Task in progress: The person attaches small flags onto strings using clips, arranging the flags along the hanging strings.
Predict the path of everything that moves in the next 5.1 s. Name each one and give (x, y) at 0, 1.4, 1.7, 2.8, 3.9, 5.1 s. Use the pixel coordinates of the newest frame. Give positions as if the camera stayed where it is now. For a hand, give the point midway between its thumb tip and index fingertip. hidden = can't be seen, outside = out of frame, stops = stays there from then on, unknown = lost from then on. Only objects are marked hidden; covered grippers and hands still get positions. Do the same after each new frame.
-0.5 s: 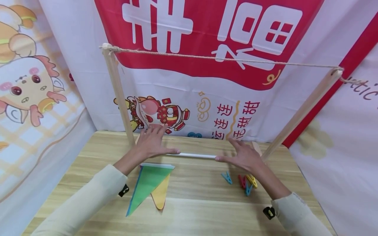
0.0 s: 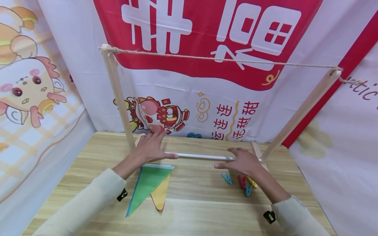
green triangular flag: (148, 182) (148, 182) (148, 182) (148, 183) (150, 181) (156, 168)
light blue clothespin: (227, 178) (227, 178) (227, 178) (226, 177) (225, 176) (225, 166)
left hand: (170, 141) (160, 162) (158, 165) (152, 168) (155, 165) (161, 153)
right hand: (219, 155) (217, 175) (218, 177) (219, 178) (218, 177) (216, 167)

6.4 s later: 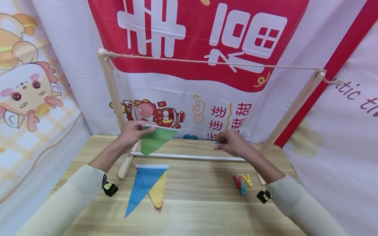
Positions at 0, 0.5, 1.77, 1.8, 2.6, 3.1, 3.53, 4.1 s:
green triangular flag: (155, 139) (157, 129) (155, 99) (155, 99) (153, 91) (152, 85) (150, 83) (146, 82)
light blue clothespin: (218, 142) (215, 133) (210, 106) (209, 105) (202, 86) (196, 74) (188, 67) (174, 58)
left hand: (154, 128) (153, 117) (147, 84) (147, 83) (144, 74) (141, 68) (140, 67) (137, 64)
right hand: (211, 145) (207, 135) (201, 108) (201, 107) (193, 87) (186, 72) (179, 62) (166, 51)

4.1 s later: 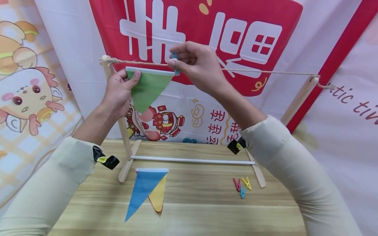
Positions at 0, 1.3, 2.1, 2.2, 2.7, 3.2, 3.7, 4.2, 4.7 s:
light blue clothespin: (175, 64) (156, 52) (151, 57) (150, 57) (146, 61) (145, 63) (145, 62) stops
left hand: (139, 69) (136, 66) (136, 66) (135, 66) (134, 65) (134, 66) (133, 66) (135, 71) (143, 80)
right hand: (168, 58) (148, 43) (145, 45) (144, 45) (139, 50) (136, 53) (137, 53) (141, 56) (154, 52)

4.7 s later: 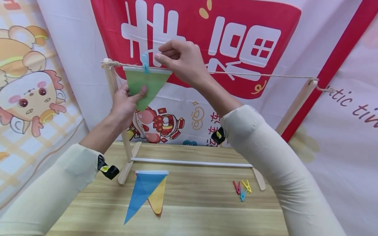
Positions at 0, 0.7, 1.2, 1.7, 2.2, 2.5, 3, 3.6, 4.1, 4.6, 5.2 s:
left hand: (143, 83) (147, 97) (150, 106) (152, 112) (155, 116) (155, 118) (155, 124) (158, 131) (157, 139) (157, 147) (155, 155)
right hand: (155, 55) (160, 72) (165, 85) (181, 94) (192, 104) (197, 110) (200, 120) (205, 131) (210, 140) (213, 150) (219, 160)

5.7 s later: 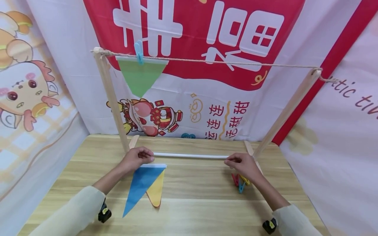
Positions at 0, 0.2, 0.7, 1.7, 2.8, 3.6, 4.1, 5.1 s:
blue triangular flag: (142, 182) (142, 182) (142, 182) (143, 182) (144, 178) (146, 178) (146, 177) (155, 167)
red clothespin: (236, 180) (236, 180) (236, 180) (235, 181) (233, 181) (231, 175) (229, 173) (228, 164)
left hand: (151, 156) (150, 160) (148, 164) (148, 165) (151, 160) (152, 162) (154, 162) (160, 152)
right hand: (222, 161) (225, 164) (234, 172) (231, 178) (224, 175) (222, 170) (221, 167) (219, 160)

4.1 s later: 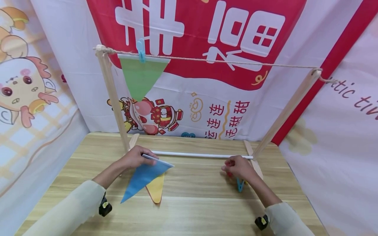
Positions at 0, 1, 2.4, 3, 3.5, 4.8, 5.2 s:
blue triangular flag: (146, 175) (155, 165) (163, 142) (166, 137) (167, 130) (173, 115) (176, 108)
red clothespin: (229, 172) (228, 163) (226, 142) (225, 134) (224, 127) (225, 110) (222, 105)
left hand: (155, 160) (160, 151) (162, 134) (164, 126) (164, 119) (168, 103) (172, 97)
right hand: (220, 166) (219, 159) (218, 139) (217, 129) (216, 122) (216, 105) (214, 99)

